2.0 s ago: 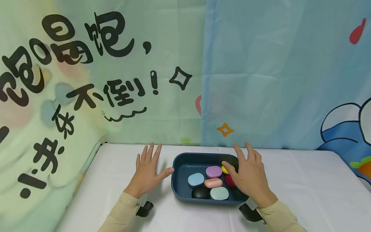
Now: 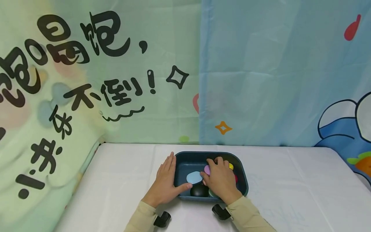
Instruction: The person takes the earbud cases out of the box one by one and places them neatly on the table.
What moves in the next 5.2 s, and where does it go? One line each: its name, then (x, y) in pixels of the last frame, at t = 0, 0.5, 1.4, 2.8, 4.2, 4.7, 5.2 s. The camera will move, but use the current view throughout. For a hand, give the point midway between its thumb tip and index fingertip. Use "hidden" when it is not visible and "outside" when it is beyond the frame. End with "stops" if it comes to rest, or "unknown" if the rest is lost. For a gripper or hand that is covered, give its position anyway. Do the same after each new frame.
purple earbud case: (208, 169) (207, 170) (211, 169) (231, 163) (253, 165) (252, 167) (251, 168)
right hand: (215, 163) (216, 166) (218, 164) (236, 159) (256, 160) (256, 162) (255, 164)

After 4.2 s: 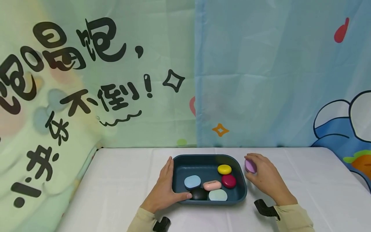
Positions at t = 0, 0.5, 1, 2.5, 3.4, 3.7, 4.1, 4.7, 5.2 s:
right hand: (254, 161) (254, 164) (253, 165) (236, 159) (211, 168) (206, 170) (201, 173) (198, 177) (198, 177)

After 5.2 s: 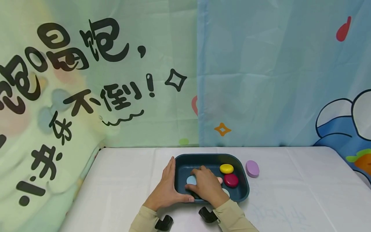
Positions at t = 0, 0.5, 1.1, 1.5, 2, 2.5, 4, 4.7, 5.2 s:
light blue earbud case: (192, 180) (193, 178) (197, 176) (204, 175) (214, 171) (224, 168) (261, 163) (265, 166) (265, 167)
right hand: (200, 177) (200, 173) (205, 171) (211, 170) (220, 165) (230, 162) (263, 160) (267, 162) (268, 164)

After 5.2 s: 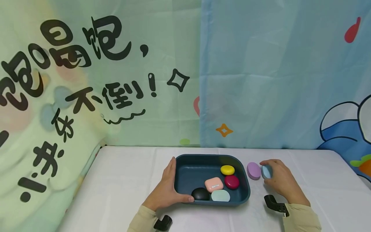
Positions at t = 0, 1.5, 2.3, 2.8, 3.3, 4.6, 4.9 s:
right hand: (270, 168) (262, 159) (242, 165) (230, 174) (226, 186) (228, 191) (229, 189)

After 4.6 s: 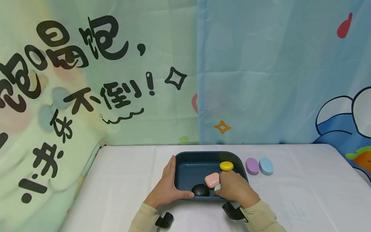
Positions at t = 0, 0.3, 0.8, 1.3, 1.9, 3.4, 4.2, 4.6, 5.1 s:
mint green earbud case: (218, 188) (219, 186) (223, 180) (230, 177) (244, 169) (278, 166) (278, 165) stops
right hand: (227, 187) (228, 185) (231, 177) (236, 172) (249, 165) (280, 164) (282, 163) (282, 163) (278, 161)

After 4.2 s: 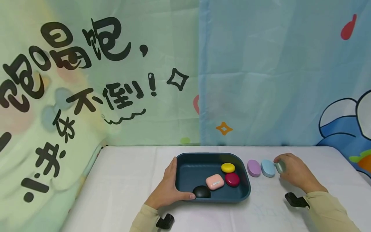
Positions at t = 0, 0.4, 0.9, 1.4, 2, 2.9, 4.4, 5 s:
right hand: (284, 165) (284, 166) (280, 163) (267, 161) (246, 164) (224, 174) (220, 179) (223, 177)

